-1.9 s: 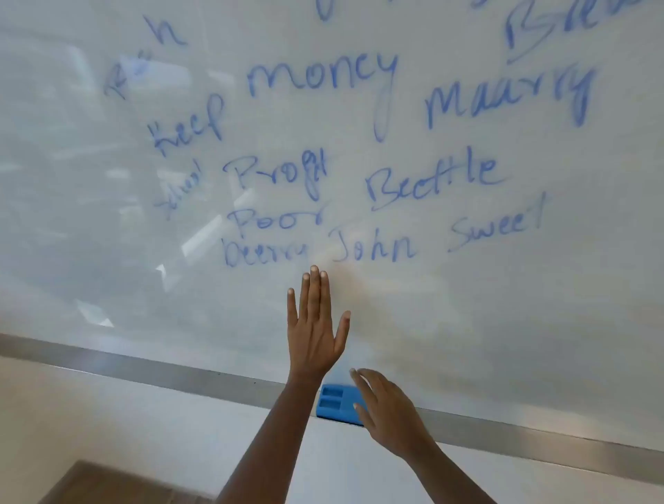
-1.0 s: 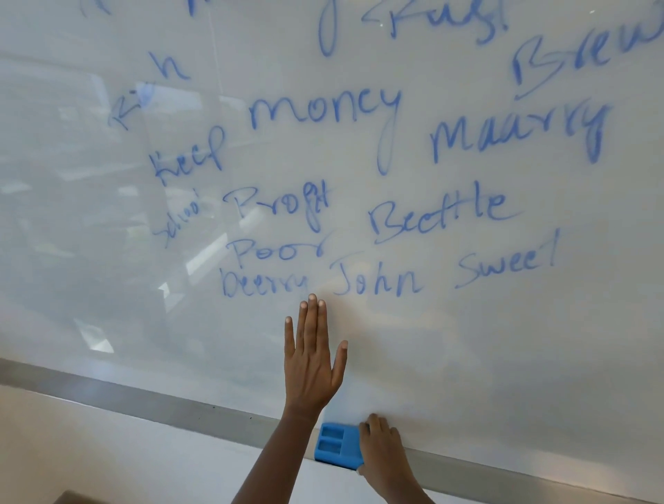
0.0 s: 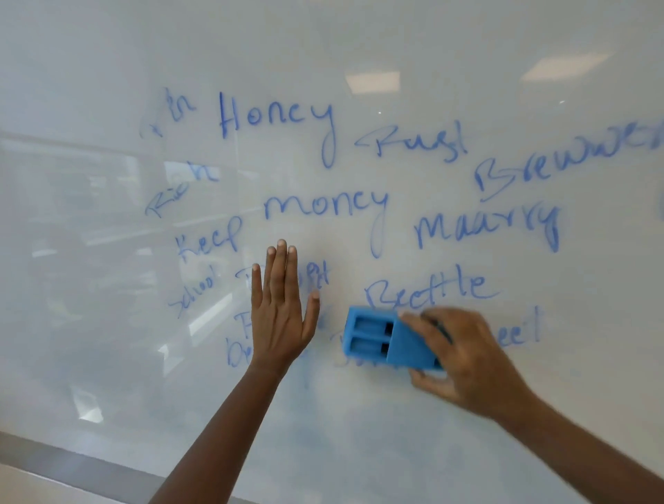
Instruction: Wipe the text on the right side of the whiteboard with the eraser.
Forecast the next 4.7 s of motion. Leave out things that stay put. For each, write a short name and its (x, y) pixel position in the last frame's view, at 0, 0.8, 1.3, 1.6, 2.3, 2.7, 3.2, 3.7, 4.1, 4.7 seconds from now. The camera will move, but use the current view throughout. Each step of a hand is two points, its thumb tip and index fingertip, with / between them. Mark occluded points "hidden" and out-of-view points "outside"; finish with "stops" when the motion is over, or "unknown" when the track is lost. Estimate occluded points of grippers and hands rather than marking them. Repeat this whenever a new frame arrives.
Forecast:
blue whiteboard eraser: (397, 341) (456, 49) (399, 170) (399, 185) (418, 164) (396, 185) (389, 143) (386, 187) (391, 342) (451, 298)
left hand: (311, 282)/(287, 242) (311, 179)/(277, 136) (309, 108)/(285, 55) (323, 63)/(303, 5) (258, 211)/(234, 174) (260, 202)/(233, 163) (270, 195)/(251, 156) stops
right hand: (410, 360)/(406, 308) (464, 80)/outside (415, 190)/(396, 152) (415, 200)/(399, 167) (425, 186)/(421, 139) (408, 205)/(398, 164) (397, 167)/(389, 121) (401, 197)/(385, 165) (404, 342)/(382, 325) (464, 305)/(443, 277)

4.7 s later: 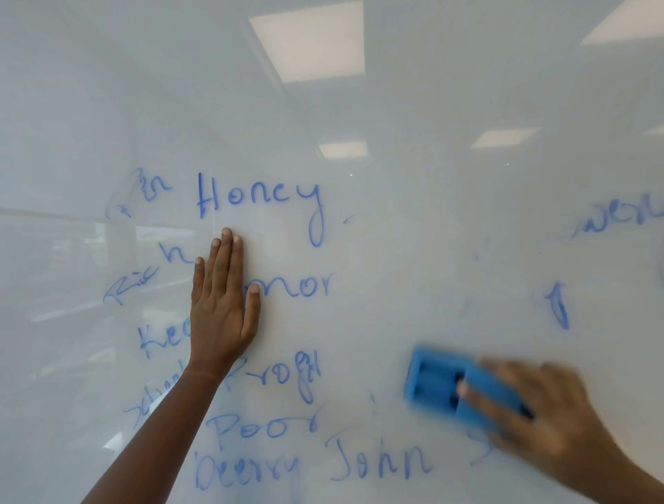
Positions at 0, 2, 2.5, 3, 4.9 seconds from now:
blue whiteboard eraser: (466, 391) outside (536, 285) (500, 210) outside
right hand: (481, 398)/(453, 366) (506, 427)/(513, 386) (538, 308)/(558, 259) (504, 229)/(509, 185) (660, 305)/outside

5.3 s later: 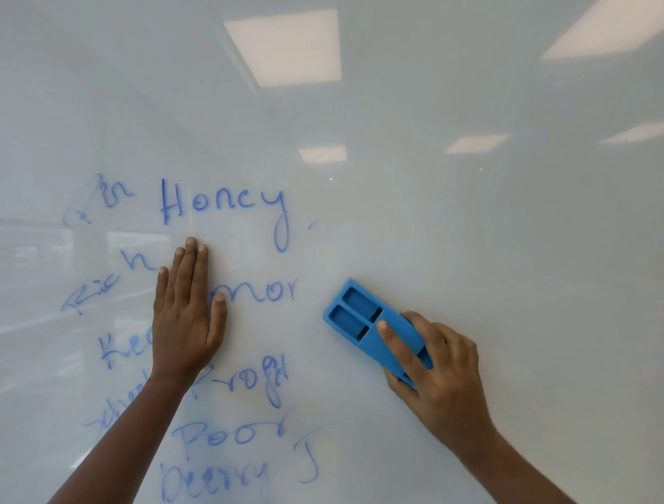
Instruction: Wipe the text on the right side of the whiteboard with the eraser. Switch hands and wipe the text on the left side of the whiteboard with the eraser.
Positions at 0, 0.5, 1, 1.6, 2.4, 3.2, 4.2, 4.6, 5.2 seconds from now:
blue whiteboard eraser: (377, 329) (620, 120) (296, 291) (298, 217) (269, 323) (231, 121) (290, 364) (206, 237) (303, 493)
left hand: (218, 287)/(196, 245) (218, 287)/(195, 245) (217, 287)/(195, 246) (217, 288)/(197, 245) (230, 284)/(203, 231) (235, 145)/(211, 82) (296, 370)/(285, 323) (220, 257)/(181, 217) (288, 471)/(313, 457)
right hand: (388, 356)/(382, 317) (594, 144)/(661, 100) (329, 304)/(303, 277) (322, 248)/(306, 207) (309, 342)/(275, 306) (454, 138)/(450, 109) (437, 177)/(442, 131) stops

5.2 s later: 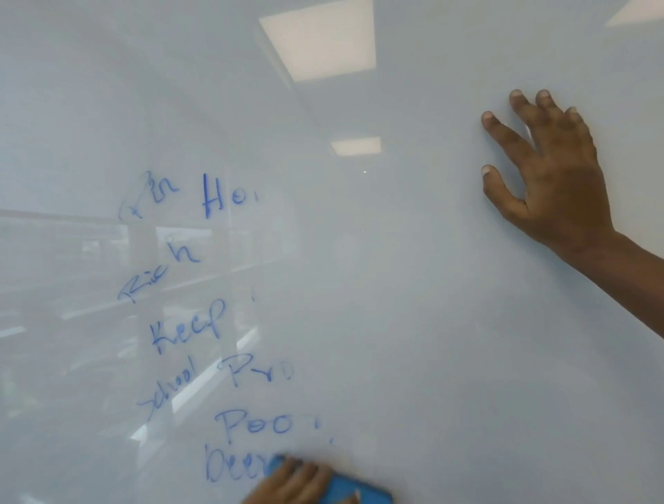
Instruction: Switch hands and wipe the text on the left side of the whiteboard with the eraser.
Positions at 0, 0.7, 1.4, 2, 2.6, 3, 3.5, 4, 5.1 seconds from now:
blue whiteboard eraser: (340, 488) (347, 494) (329, 412) (195, 175) (375, 209) (214, 161) (193, 192) (218, 161) (218, 122)
left hand: (325, 465)/(350, 453) (347, 487)/(373, 480) (332, 420)/(329, 376) (212, 182)/(157, 158) (377, 231)/(345, 180) (232, 178)/(181, 144) (212, 199)/(148, 183) (237, 178)/(183, 136) (237, 141)/(180, 97)
right hand: (491, 162)/(494, 112) (491, 162)/(496, 112) (491, 165)/(495, 115) (492, 164)/(496, 115) (462, 171)/(498, 110) stops

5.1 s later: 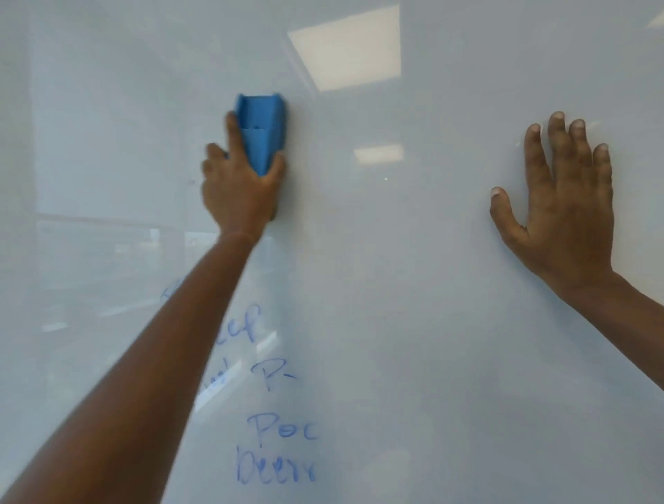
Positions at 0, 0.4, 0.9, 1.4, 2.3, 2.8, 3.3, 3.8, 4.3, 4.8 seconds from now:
blue whiteboard eraser: (259, 134) (133, 262) (337, 174) (133, 277) (318, 216) (167, 326) (340, 248) (148, 328) (316, 281) (224, 306)
left hand: (277, 152)/(225, 111) (145, 251)/(96, 268) (351, 198)/(308, 143) (148, 269)/(100, 281) (329, 238)/(290, 192) (178, 316)/(130, 332) (352, 266)/(316, 218) (165, 319)/(117, 323) (335, 297)/(286, 256) (246, 313)/(195, 291)

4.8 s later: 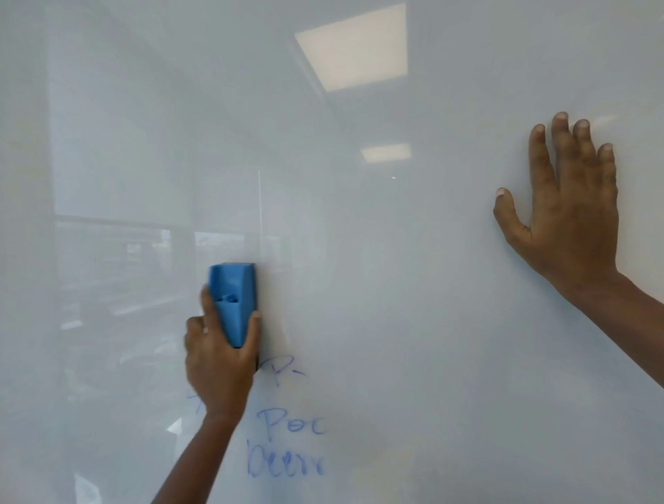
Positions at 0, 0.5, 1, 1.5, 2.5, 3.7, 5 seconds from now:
blue whiteboard eraser: (233, 304) (207, 340) (400, 454) (272, 347) (332, 468) (265, 412) (220, 379)
left hand: (255, 311)/(205, 289) (226, 334)/(173, 332) (392, 454)/(413, 414) (284, 363)/(249, 321) (331, 472)/(344, 427) (262, 425)/(253, 375) (243, 374)/(189, 375)
right hand: (508, 182)/(547, 123) (508, 183)/(547, 124) (509, 186)/(546, 124) (463, 307)/(460, 256) (463, 308)/(462, 257) (461, 310)/(464, 259) (460, 314)/(465, 263)

